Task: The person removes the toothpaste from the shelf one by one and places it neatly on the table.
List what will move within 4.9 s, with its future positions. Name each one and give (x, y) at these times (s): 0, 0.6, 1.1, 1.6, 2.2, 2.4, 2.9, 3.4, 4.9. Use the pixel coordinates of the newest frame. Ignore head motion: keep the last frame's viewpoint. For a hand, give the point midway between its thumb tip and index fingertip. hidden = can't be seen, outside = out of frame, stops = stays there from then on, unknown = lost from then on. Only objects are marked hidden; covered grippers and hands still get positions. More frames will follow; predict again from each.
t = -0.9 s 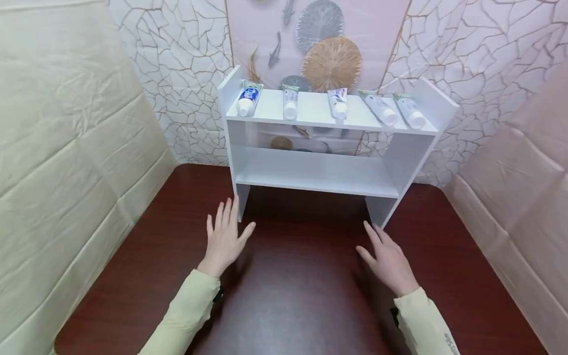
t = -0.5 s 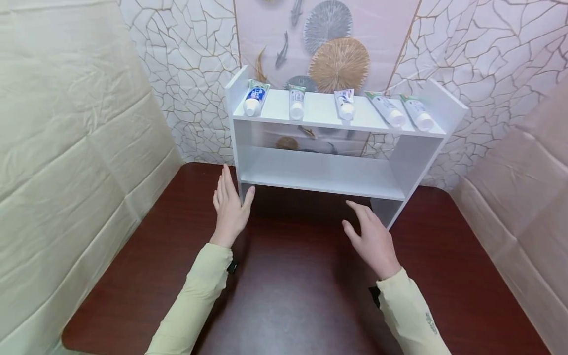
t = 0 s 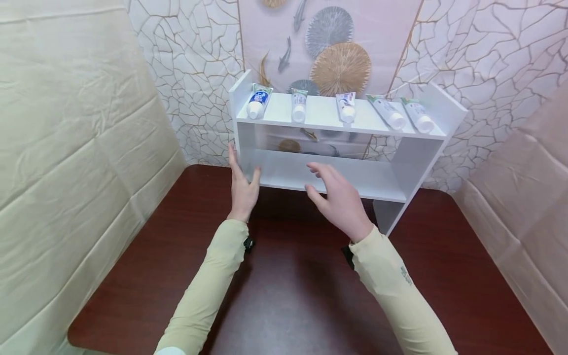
blue and green toothpaste tube: (259, 101) (259, 101) (259, 101) (257, 98) (257, 100) (257, 101) (257, 107) (257, 112) (261, 130)
left hand: (250, 155) (247, 163) (248, 165) stops
right hand: (311, 177) (271, 147) (259, 109) (254, 111) (250, 105) (252, 109) (251, 113) (257, 119) (264, 143)

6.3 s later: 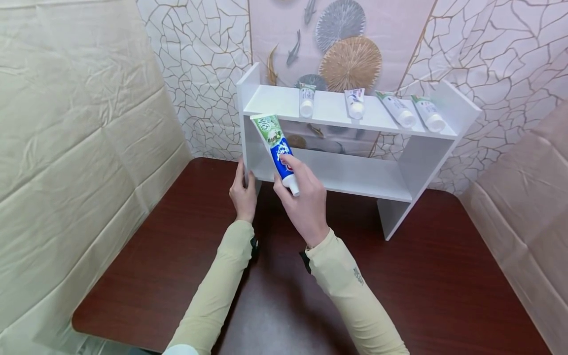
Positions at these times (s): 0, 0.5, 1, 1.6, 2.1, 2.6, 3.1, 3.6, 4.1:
blue and green toothpaste tube: (279, 150) (281, 165) (284, 175) (282, 193) (283, 205) (283, 215) (283, 223) (282, 234) (283, 239)
right hand: (283, 167) (286, 178) (290, 188) (289, 205) (288, 216) (290, 225) (290, 232) (288, 241) (290, 244)

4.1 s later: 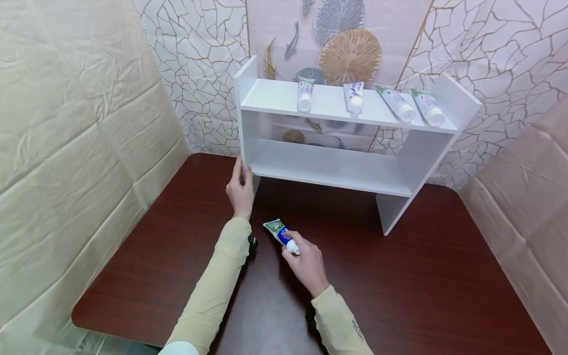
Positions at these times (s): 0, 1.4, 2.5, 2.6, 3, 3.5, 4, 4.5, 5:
blue and green toothpaste tube: (281, 235) (279, 247) (277, 250) stops
right hand: (289, 240) (285, 256) (281, 259) (280, 259) (281, 259) (280, 260) (289, 215) (303, 146) (308, 103)

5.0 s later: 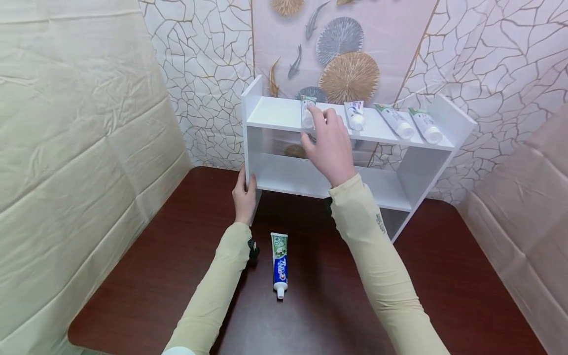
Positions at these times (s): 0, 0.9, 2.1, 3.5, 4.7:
slim white and green toothpaste tube: (307, 111) (306, 118) (310, 124) (309, 146) (314, 164)
right hand: (312, 119) (313, 121) (317, 136) (318, 166) (324, 183)

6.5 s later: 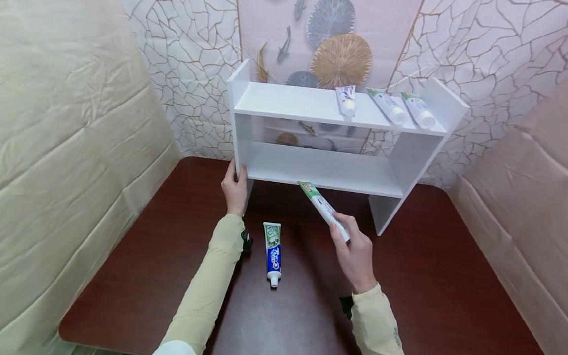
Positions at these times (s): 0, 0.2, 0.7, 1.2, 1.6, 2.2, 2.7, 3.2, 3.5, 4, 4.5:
slim white and green toothpaste tube: (324, 210) (323, 213) (324, 224) (324, 233) (323, 241) (322, 245) (315, 250) (312, 251) (310, 251) stops
right hand: (338, 220) (338, 224) (338, 231) (338, 236) (335, 240) (329, 244) (322, 255) (318, 258) (316, 261) (314, 260) (321, 247)

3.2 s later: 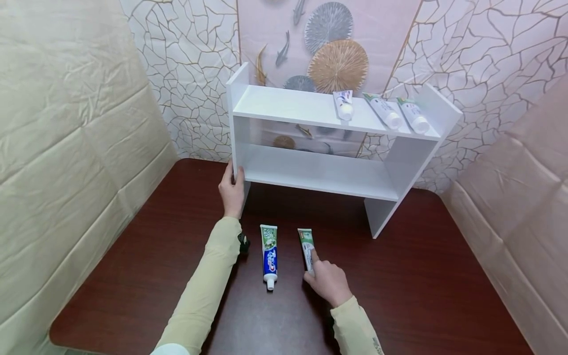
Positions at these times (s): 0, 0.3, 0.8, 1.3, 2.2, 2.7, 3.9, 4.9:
right hand: (315, 260) (312, 263) (311, 262) (318, 249) (331, 208) (341, 179) (354, 126) (348, 116)

